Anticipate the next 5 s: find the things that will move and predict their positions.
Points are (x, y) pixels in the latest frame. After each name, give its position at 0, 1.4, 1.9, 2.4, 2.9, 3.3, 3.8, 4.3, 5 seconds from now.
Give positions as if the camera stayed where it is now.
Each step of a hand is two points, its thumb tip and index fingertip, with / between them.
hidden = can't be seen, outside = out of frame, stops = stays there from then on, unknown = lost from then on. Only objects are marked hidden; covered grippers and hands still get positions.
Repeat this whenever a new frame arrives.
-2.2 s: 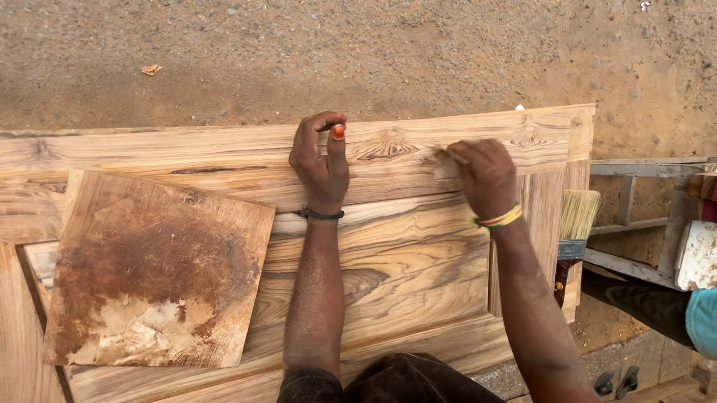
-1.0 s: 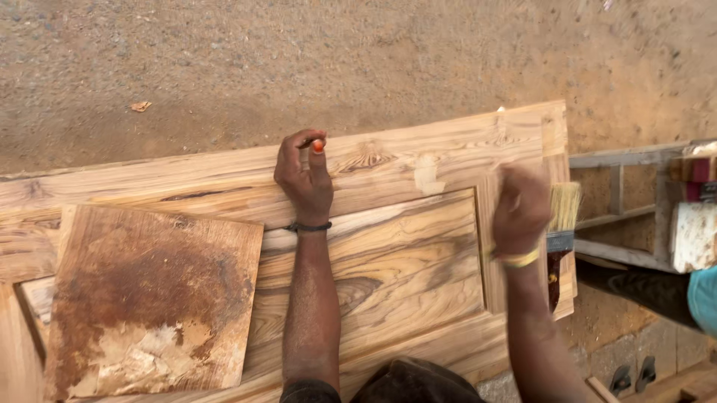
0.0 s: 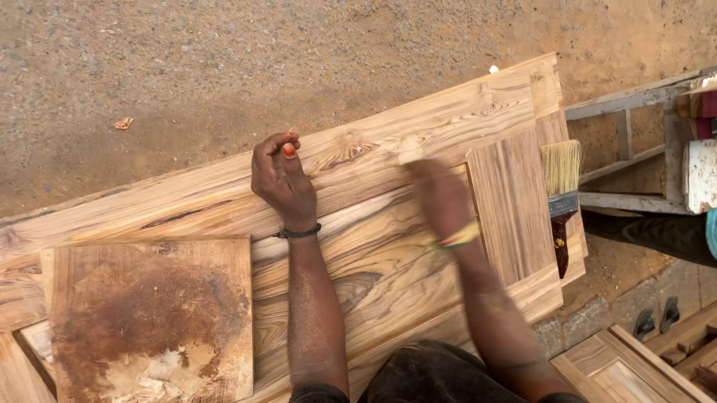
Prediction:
small metal putty scraper: (413, 167) (483, 149) (449, 185) (429, 189) (438, 194) (425, 191) (451, 167) (487, 134) (502, 146)
left hand: (286, 145)/(288, 135) (291, 140)/(289, 134) (293, 147)/(293, 141) (290, 149)/(290, 141) (291, 150)/(291, 142) (295, 151)/(293, 145) (296, 153)/(293, 145) (303, 148)/(299, 142) (300, 143)/(297, 139)
right hand: (417, 177)/(413, 168) (483, 155)/(482, 143) (453, 189)/(447, 180) (435, 191)/(423, 183) (440, 195)/(431, 188) (433, 191)/(421, 185) (456, 171)/(450, 168) (490, 128)/(490, 119) (510, 137)/(512, 153)

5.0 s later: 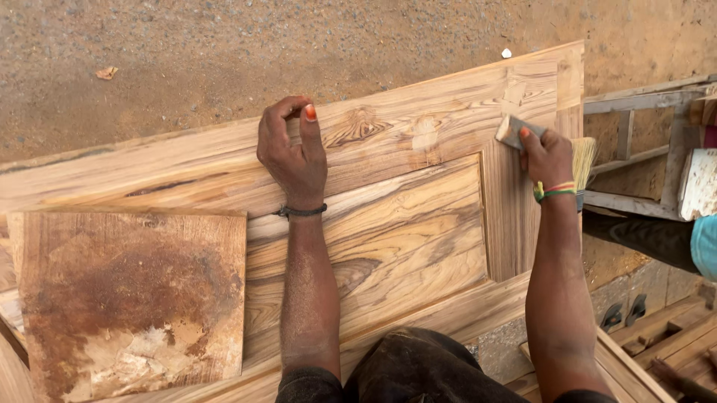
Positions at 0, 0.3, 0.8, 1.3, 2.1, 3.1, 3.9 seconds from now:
small metal putty scraper: (514, 132) (527, 142) (469, 169) (437, 176) (427, 174) (426, 174) (431, 163)
right hand: (525, 123)/(523, 141) (537, 138)/(544, 152) (476, 170)/(467, 162) (446, 179)/(431, 167) (439, 176)/(426, 167) (439, 180)/(426, 171) (436, 164)/(434, 165)

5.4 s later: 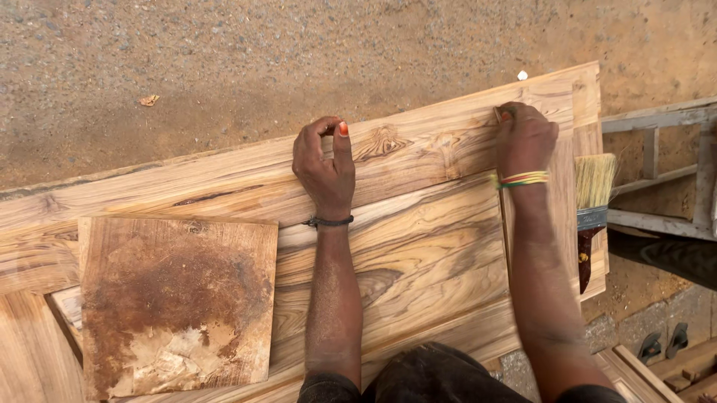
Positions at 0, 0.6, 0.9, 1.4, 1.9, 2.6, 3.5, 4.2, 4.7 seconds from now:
small metal putty scraper: (499, 115) (398, 184) (550, 105) (517, 111) (553, 105) (533, 153) (530, 107) (512, 104) (564, 103)
right hand: (508, 111)/(505, 107) (397, 180)/(393, 176) (559, 104)/(552, 99) (527, 113)/(523, 111) (561, 94)/(551, 99) (537, 150)/(534, 145) (529, 115)/(529, 100) (514, 108)/(515, 94) (567, 104)/(563, 91)

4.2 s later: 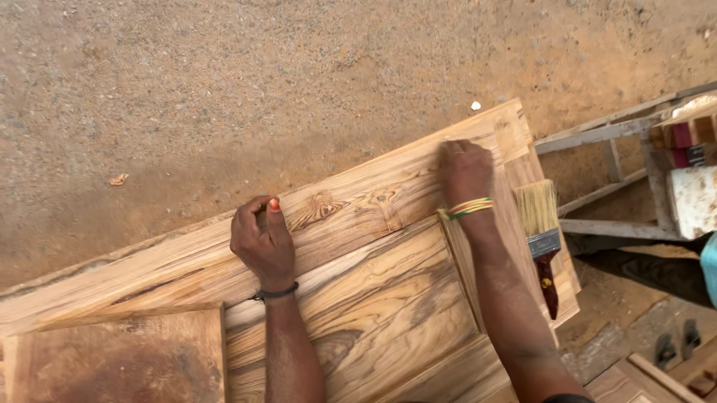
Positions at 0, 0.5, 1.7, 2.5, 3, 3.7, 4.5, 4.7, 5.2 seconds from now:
small metal putty scraper: (445, 150) (489, 147) (477, 141) (431, 163) (509, 149) (510, 111) (507, 151) (503, 158) (478, 198)
left hand: (273, 200)/(269, 201) (274, 208)/(270, 207) (282, 212)/(279, 216) (274, 206)/(270, 209) stops
right hand: (447, 153)/(447, 140) (492, 147)/(485, 136) (491, 152)/(475, 145) (438, 166)/(433, 165) (516, 150)/(508, 143) (512, 111)/(507, 111) (511, 152)/(507, 141) (505, 161)/(501, 149) (490, 209)/(481, 197)

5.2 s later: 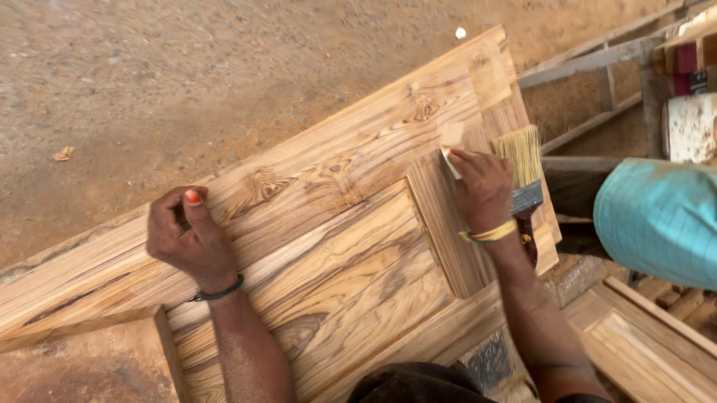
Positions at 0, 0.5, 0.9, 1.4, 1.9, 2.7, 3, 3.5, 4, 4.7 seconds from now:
small metal putty scraper: (451, 162) (425, 155) (441, 128) (443, 164) (419, 168) (440, 180) (463, 161) (453, 166) (474, 167) (446, 166)
left hand: (189, 195)/(196, 196) (189, 196)/(193, 198) (191, 191)/(191, 195) (187, 191)/(191, 192) (186, 188)/(189, 192) (200, 179)/(194, 190) (201, 177)/(197, 191) (196, 181)/(194, 190) (192, 179)/(192, 193) (195, 186)/(189, 201)
right hand: (464, 175)/(454, 161) (430, 147)/(428, 147) (453, 127)/(444, 123) (445, 158)/(438, 155) (420, 162)/(410, 159) (454, 181)/(440, 175) (470, 158)/(458, 155) (463, 157)/(448, 155) (478, 166)/(470, 162) (449, 156)/(436, 161)

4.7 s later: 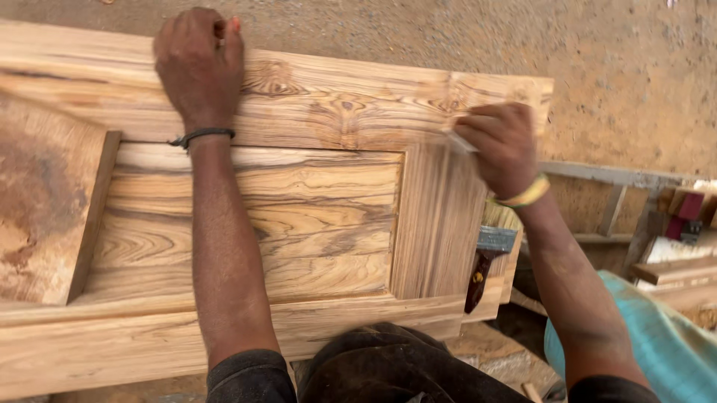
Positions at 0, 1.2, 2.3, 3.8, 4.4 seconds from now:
small metal putty scraper: (462, 141) (575, 133) (438, 242) outside outside
left hand: (232, 25)/(219, 35) (210, 40)/(202, 49) (171, 329)/(159, 323) (22, 308)/outside (31, 290)/outside
right hand: (470, 134)/(456, 131) (573, 124)/(555, 129) (446, 251)/(441, 235) outside outside

